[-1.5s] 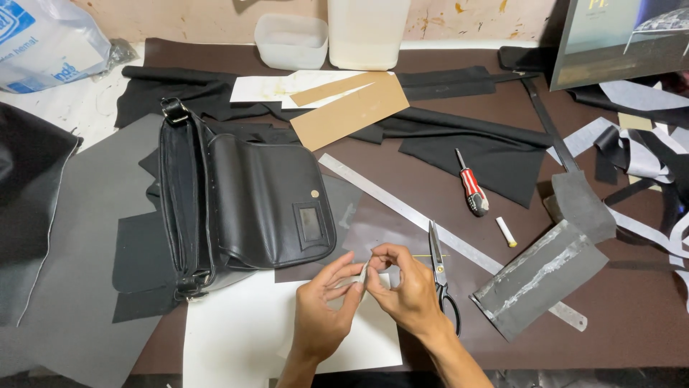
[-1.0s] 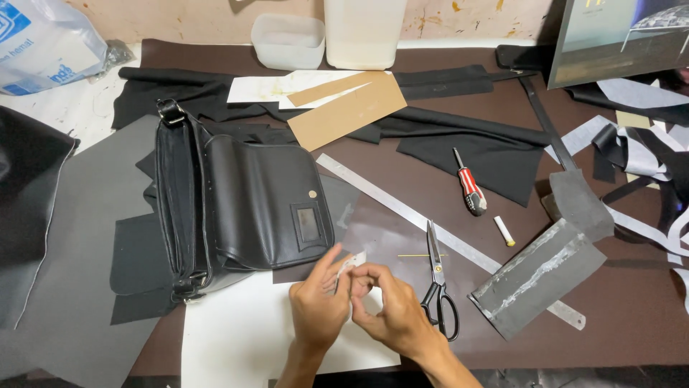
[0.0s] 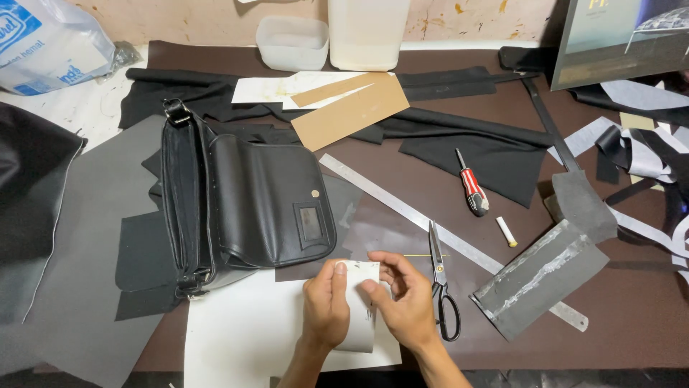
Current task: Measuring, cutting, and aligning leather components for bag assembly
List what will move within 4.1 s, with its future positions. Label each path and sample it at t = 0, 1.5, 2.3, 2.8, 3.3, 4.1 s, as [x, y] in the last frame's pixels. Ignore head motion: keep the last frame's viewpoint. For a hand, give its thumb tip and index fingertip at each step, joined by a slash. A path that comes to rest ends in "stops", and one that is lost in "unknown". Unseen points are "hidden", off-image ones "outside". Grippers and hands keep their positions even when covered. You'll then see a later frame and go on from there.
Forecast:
white rectangular pattern strip: [357, 304] [398, 282] [361, 277] [325, 287] [377, 331] [342, 291]
left hand: [339, 267]/[351, 279] [384, 302]/[378, 293] [300, 280]/[284, 305] [272, 301]/[282, 313] [315, 322]/[317, 328] [342, 284]/[342, 277]
right hand: [365, 282]/[371, 256] [397, 261]/[401, 260] [422, 268]/[424, 269] [452, 350]/[482, 368] [432, 328]/[430, 317] [546, 302]/[586, 310]

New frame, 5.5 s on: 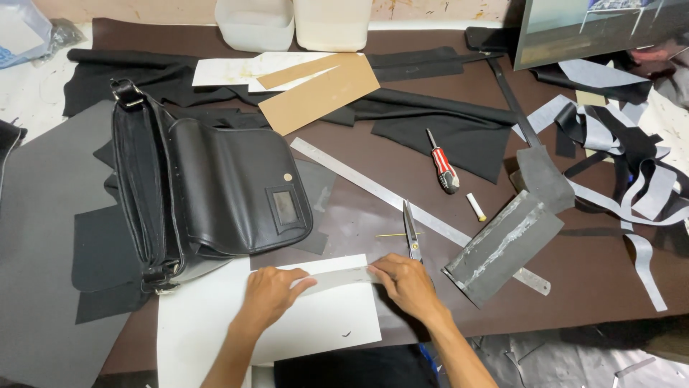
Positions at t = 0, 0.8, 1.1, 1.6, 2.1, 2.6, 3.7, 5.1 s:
white rectangular pattern strip: [323, 279] [342, 272] [339, 264] [334, 262] [334, 269] [337, 272] [340, 286] [305, 275]
black leather bag: [205, 192] [205, 192] [205, 192] [205, 192] [205, 192] [205, 192] [205, 192] [26, 193]
left hand: [312, 282]/[307, 278] [287, 279]/[286, 268] [284, 274]/[282, 285] [276, 273]/[275, 284] [268, 271]/[272, 276] [274, 280]/[282, 277] [237, 272]/[252, 270] outside
right hand: [371, 269]/[369, 271] [392, 263]/[406, 280] [387, 271]/[390, 280] [389, 270]/[404, 290] [398, 279]/[400, 287] [405, 282]/[402, 276] [387, 302]/[392, 303] [356, 277]/[355, 281]

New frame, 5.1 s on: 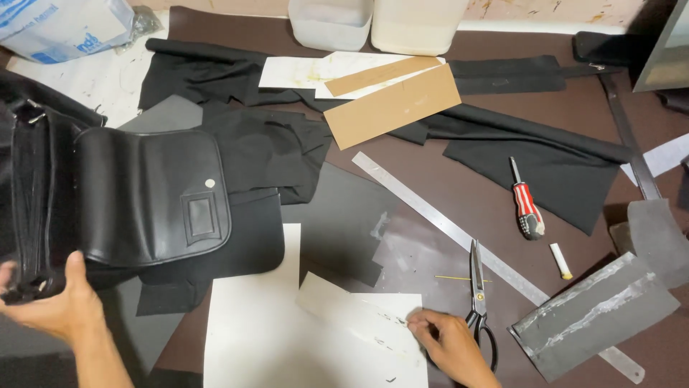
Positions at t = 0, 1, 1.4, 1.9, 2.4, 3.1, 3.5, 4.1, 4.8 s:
white rectangular pattern strip: [357, 315] [333, 294] [333, 294] [333, 294] [333, 294] [391, 257] [515, 249] [470, 240] [348, 243]
black leather bag: [102, 199] [104, 203] [104, 203] [77, 185] [144, 203] stops
large notched white sheet: [296, 329] [296, 329] [296, 329] [296, 329] [296, 329] [291, 329] [279, 326] [237, 218] [195, 111]
large grey sheet: [129, 323] [123, 325] [113, 309] [240, 194] [260, 219] stops
black rounded leather panel: [253, 235] [253, 223] [242, 201] [219, 154] [230, 160] [241, 168] stops
crumpled black fabric: [269, 151] [269, 151] [267, 145] [246, 113] [292, 123] stops
small black fabric strip: [167, 297] [167, 297] [160, 300] hidden hidden [226, 237] stops
left hand: [72, 256]/[9, 272] [269, 257]/[254, 237] [240, 236]/[241, 218] [240, 184]/[221, 169] [227, 174]/[237, 174] [222, 269]/[198, 279] [170, 262]/[168, 270] unknown
right hand: [412, 325]/[410, 327] [380, 276]/[402, 291] [381, 276]/[394, 290] [416, 266]/[439, 282] [389, 299]/[408, 281] [419, 318]/[425, 275] [505, 314]/[512, 279] [472, 301]/[486, 275] [380, 276]/[394, 241]

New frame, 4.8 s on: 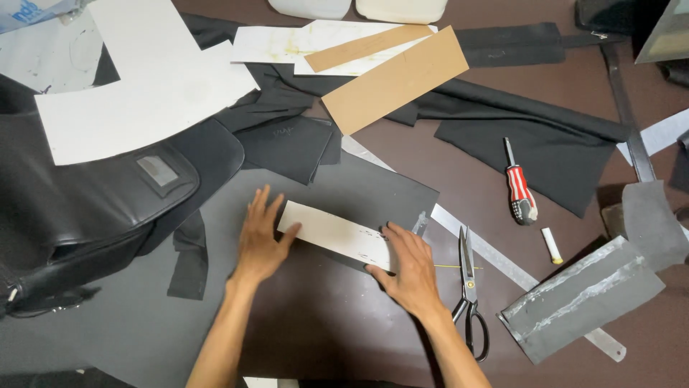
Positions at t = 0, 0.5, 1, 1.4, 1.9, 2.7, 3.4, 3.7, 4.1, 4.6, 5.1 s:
white rectangular pattern strip: [335, 235] [336, 229] [341, 227] [342, 226] [347, 221] stops
thin yellow pen refill: [455, 266] [455, 266] [455, 266] [455, 266] [455, 266] [455, 266] [455, 266] [455, 266] [455, 266] [455, 266] [433, 255]
left hand: [297, 225]/[279, 197] [322, 235]/[328, 215] [353, 244]/[329, 207] [355, 241]/[331, 204] [360, 236]/[324, 198] [361, 235]/[327, 196] [360, 235]/[325, 197] [361, 234]/[325, 198] [367, 231]/[324, 198] [375, 236]/[321, 198] [377, 239]/[323, 200]
right hand: [369, 268]/[383, 231] [368, 265]/[380, 247] [390, 265]/[402, 249] [394, 270]/[399, 251] [386, 296]/[387, 280] [383, 290]/[397, 263] [380, 283]/[397, 258] [380, 282]/[397, 258] [380, 282]/[398, 258] [447, 276]/[436, 258] [443, 268]/[438, 258]

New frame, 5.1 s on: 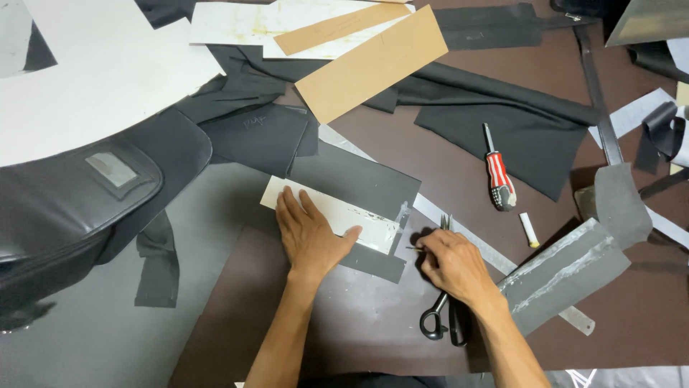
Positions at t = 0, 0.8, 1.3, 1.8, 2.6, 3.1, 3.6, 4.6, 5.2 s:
thin yellow pen refill: [418, 248] [280, 177] [275, 160] [272, 152] [272, 157] [272, 157] [272, 157] [280, 164] [310, 178]
right hand: [427, 259]/[422, 249] [281, 165]/[288, 175] [281, 139]/[283, 147] [291, 157]/[291, 143] [287, 162]/[283, 162] [284, 163]/[281, 163] [281, 164]/[279, 165] [290, 174]/[291, 174] [318, 186]/[322, 187]

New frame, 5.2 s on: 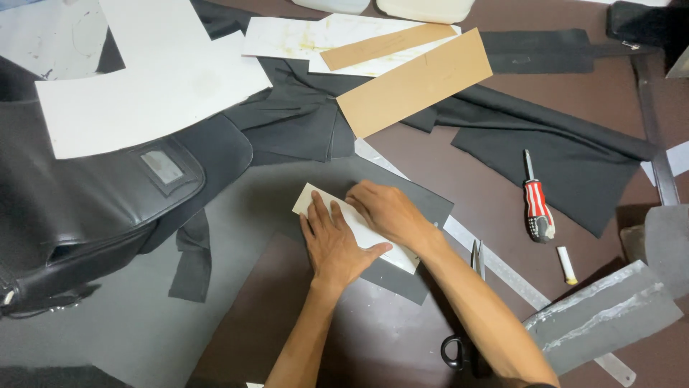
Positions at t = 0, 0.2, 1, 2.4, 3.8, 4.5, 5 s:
thin yellow pen refill: [350, 199] [324, 186] [381, 210] [438, 248] [423, 202] [306, 191] [309, 172]
left hand: [391, 249]/[332, 205] [393, 248]/[332, 203] [393, 248]/[333, 204] [408, 248]/[337, 202] [404, 253]/[337, 201] [386, 249]/[342, 201] [404, 251]/[335, 201]
right hand: [350, 201]/[354, 202] [322, 189]/[330, 191] [387, 209]/[381, 212] [445, 255]/[442, 257] [438, 207]/[426, 204] [288, 192]/[290, 192] [304, 167]/[310, 167]

